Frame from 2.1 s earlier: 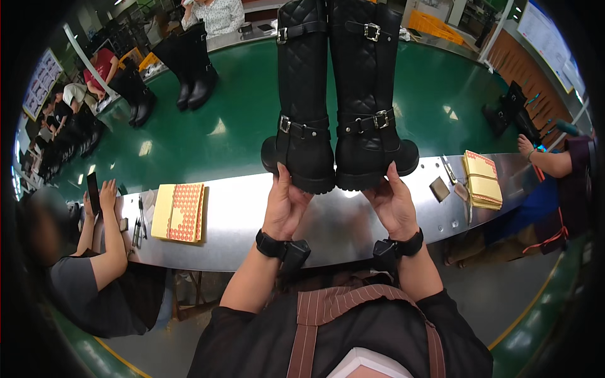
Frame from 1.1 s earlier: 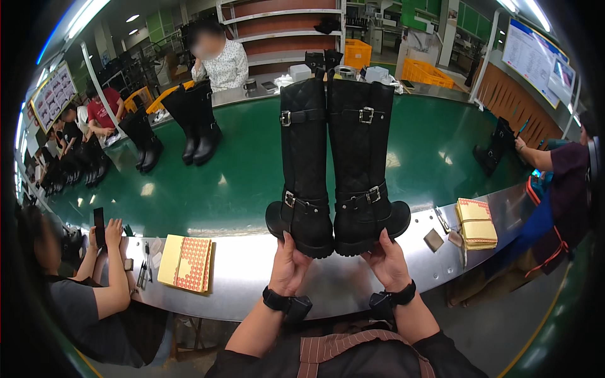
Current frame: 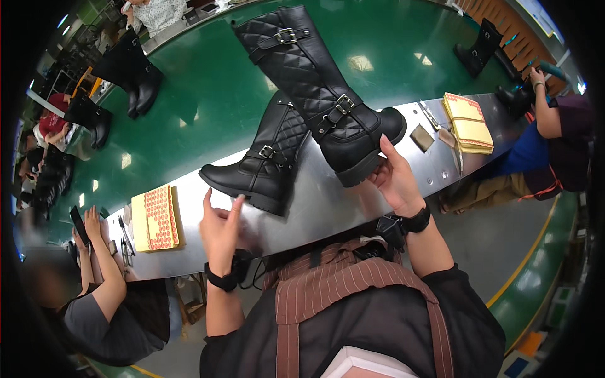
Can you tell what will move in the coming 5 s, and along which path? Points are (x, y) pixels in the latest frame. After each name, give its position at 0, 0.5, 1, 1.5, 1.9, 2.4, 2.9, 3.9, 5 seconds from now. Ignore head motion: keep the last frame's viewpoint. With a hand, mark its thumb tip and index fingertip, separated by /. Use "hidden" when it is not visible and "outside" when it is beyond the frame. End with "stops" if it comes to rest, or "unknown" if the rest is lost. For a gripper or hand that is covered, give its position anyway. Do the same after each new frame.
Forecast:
black quilted buckle boot: (321, 94) (296, 125) (297, 118) (300, 124) (298, 125) (276, 118) (264, 127) (250, 127) (274, 138)
small brown rubber cleaning block: (422, 138) (422, 138) (382, 162) (347, 183) (359, 173) (361, 155) (355, 162) (354, 172) (396, 134)
left hand: (241, 204)/(213, 191) (304, 139)/(316, 140) (315, 134)/(322, 132) (317, 139)/(325, 138) (319, 142)/(324, 139) (304, 132)/(328, 133) (292, 136)/(316, 132) (278, 135)/(295, 128) (288, 142)/(306, 141)
right hand: (385, 138)/(367, 143) (389, 147)/(400, 139) (380, 166)/(379, 152) (353, 184)/(349, 172) (369, 174)/(362, 166) (351, 149)/(363, 141) (349, 156)/(355, 147) (344, 171)/(346, 161) (390, 134)/(405, 133)

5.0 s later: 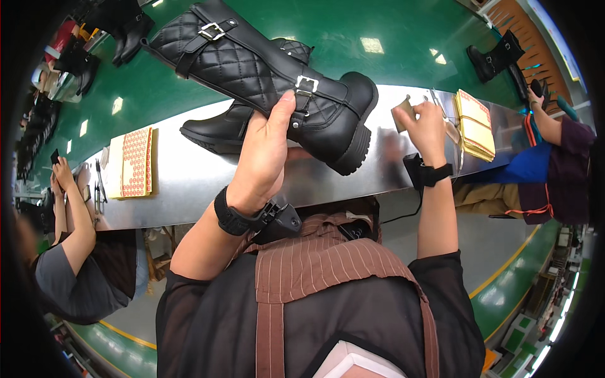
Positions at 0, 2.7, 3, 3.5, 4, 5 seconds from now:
black quilted buckle boot: (274, 85) (450, 129) (456, 132) (432, 192) (438, 119) (309, 110)
small brown rubber cleaning block: (404, 115) hidden hidden hidden hidden (415, 138)
left hand: (290, 91)/(309, 96) (324, 123)/(310, 71) (343, 156)/(316, 75) (323, 143)/(343, 118) (321, 164)/(302, 74) (258, 167)/(259, 139)
right hand: (397, 114)/(412, 117) (369, 142)/(399, 119) (384, 145)/(405, 116) (407, 155)/(412, 141) (390, 125)/(411, 101) (341, 154)/(309, 106)

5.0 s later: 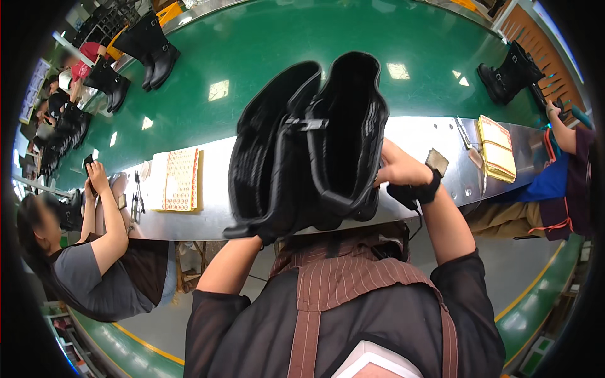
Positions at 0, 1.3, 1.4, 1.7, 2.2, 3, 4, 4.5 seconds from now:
black quilted buckle boot: (268, 156) (306, 64) (304, 60) (291, 58) (303, 61) (326, 59) (310, 93) (339, 117)
black quilted buckle boot: (348, 142) (405, 72) (397, 66) (379, 46) (379, 47) (379, 54) (384, 100) (299, 21)
left hand: (304, 191)/(304, 166) (289, 126)/(329, 120) (287, 127)/(327, 120) (270, 131)/(303, 118) (280, 134)/(312, 121) (295, 135)/(335, 127) (364, 179)/(363, 149) (356, 140)/(336, 106)
right hand: (375, 181)/(348, 138) (407, 136)/(379, 128) (407, 138)/(379, 129) (414, 136)/(391, 122) (411, 134)/(388, 123) (403, 149)/(381, 129) (376, 170)/(369, 153) (384, 190)/(376, 179)

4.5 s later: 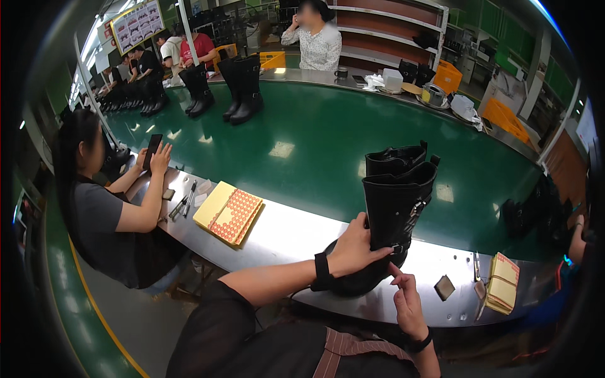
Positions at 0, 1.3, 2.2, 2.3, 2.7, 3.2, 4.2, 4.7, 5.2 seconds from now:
black quilted buckle boot: (388, 232) (342, 104) stops
black quilted buckle boot: (392, 163) (328, 98) (323, 100) (323, 100) (323, 100) (323, 100) (323, 100) (316, 97) (331, 132)
small brown rubber cleaning block: (444, 287) (444, 287) (461, 287) (463, 287) (469, 289) stops
left hand: (390, 251)/(386, 220) (339, 129)/(329, 122) (333, 248)/(332, 252) (348, 242)/(348, 246) (378, 213)/(380, 218) (375, 223)/(373, 229) (295, 73)/(300, 59) (308, 78)/(298, 73) (316, 75)/(304, 86)
right hand: (397, 292)/(393, 284) (401, 307)/(403, 306) (464, 293)/(464, 281) (461, 285)/(463, 270) (402, 220)/(392, 223) (388, 230)/(383, 231) (388, 231)/(383, 233) (391, 233)/(386, 232) (382, 244)/(378, 246)

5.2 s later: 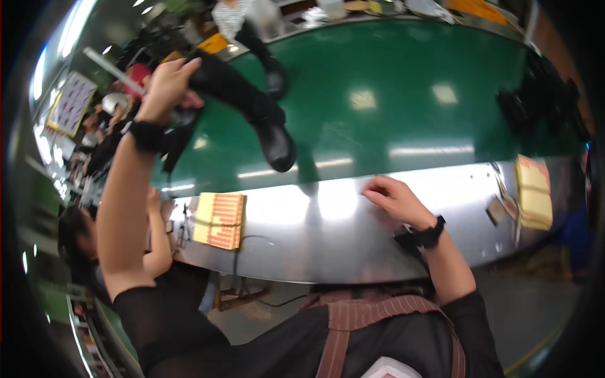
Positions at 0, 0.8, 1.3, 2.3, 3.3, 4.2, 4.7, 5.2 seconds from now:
black quilted buckle boot: (248, 102) (327, 200) (343, 177) (297, 180) (192, 107) (229, 75) (210, 89) (210, 89)
small brown rubber cleaning block: (496, 211) (494, 205) (369, 204) (478, 204) (483, 203) (484, 205) (491, 197) (491, 197)
left hand: (198, 58)/(195, 75) (283, 180)/(270, 200) (318, 183)/(313, 208) (265, 185)/(205, 128) (235, 144)/(211, 129) (243, 103)/(233, 96) (290, 90)/(295, 89) (345, 176)/(353, 180)
right hand: (367, 193)/(366, 195) (491, 205)/(499, 197) (364, 205)/(373, 199) (475, 199)/(486, 195) (482, 198)/(490, 198) (483, 202)/(492, 201) (504, 185)/(513, 176) (386, 202)/(387, 208)

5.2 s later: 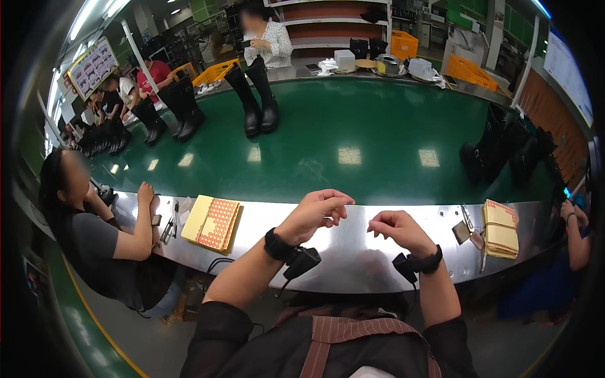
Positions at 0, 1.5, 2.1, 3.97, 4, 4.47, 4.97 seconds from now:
left hand: (344, 197)/(350, 202) (360, 205)/(359, 216) (351, 190)/(349, 200) (340, 178)/(336, 179) (338, 178)/(334, 179) (349, 191)/(343, 190) (359, 193)/(359, 195)
right hand: (372, 224)/(372, 231) (364, 208)/(363, 219) (365, 202)/(363, 213) (321, 223)/(315, 216) (320, 222)/(313, 215) (340, 223)/(335, 214) (381, 195)/(378, 201)

